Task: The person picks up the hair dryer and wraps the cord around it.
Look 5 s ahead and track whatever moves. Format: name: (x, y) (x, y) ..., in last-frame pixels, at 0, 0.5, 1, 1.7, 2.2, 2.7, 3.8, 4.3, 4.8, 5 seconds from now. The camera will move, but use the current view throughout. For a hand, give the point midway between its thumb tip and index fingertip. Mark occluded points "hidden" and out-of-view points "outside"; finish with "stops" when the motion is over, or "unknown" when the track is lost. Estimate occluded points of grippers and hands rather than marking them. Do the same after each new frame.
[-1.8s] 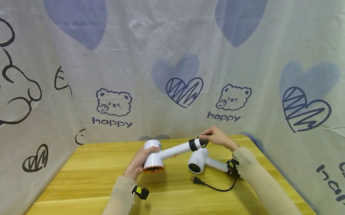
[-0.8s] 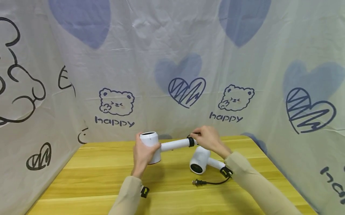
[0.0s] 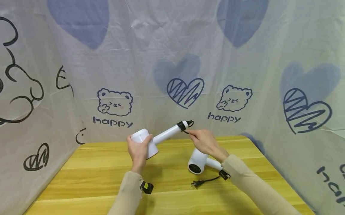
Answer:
white hair dryer with orange ring and black cord: (159, 139) (159, 138) (164, 143) (172, 153) (172, 151) (167, 146) (158, 139) (162, 140) (167, 147) (169, 150)
left hand: (144, 133) (146, 137) (153, 140) (158, 142) (157, 142) (151, 139) (146, 140) (151, 140) (158, 145) (159, 146)
right hand: (185, 131) (191, 138) (195, 135) (193, 130) (191, 131) (187, 133) (192, 141) (195, 137) (196, 133) (197, 131)

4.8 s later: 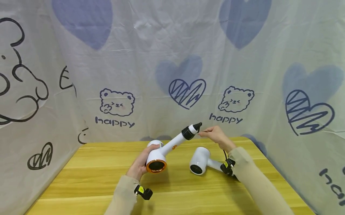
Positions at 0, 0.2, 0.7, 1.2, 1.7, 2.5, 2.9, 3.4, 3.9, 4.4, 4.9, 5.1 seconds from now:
white hair dryer with orange ring and black cord: (169, 147) (170, 150) (172, 154) (173, 153) (168, 149) (159, 141) (156, 139) (158, 138) (163, 141) (171, 149) (174, 156) (176, 156)
left hand: (160, 145) (160, 146) (158, 144) (158, 141) (153, 139) (143, 136) (141, 137) (145, 138) (152, 139) (161, 145) stops
right hand: (197, 133) (198, 132) (196, 130) (191, 132) (187, 136) (184, 139) (189, 143) (195, 140) (201, 143) (200, 136) (195, 128) (193, 129)

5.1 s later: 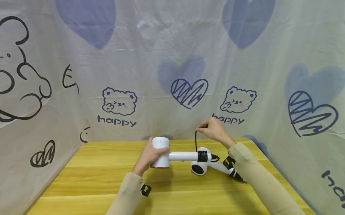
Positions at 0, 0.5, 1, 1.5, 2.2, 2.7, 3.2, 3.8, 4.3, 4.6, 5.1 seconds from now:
white hair dryer with orange ring and black cord: (177, 156) (172, 149) (165, 141) (162, 141) (172, 151) (173, 160) (168, 161) (161, 164) (162, 174) stops
left hand: (164, 143) (157, 139) (149, 134) (146, 136) (159, 142) (161, 146) (155, 146) (149, 147) (153, 152) stops
right hand: (194, 129) (193, 130) (189, 137) (188, 140) (194, 145) (189, 146) (180, 144) (168, 154) (169, 171) stops

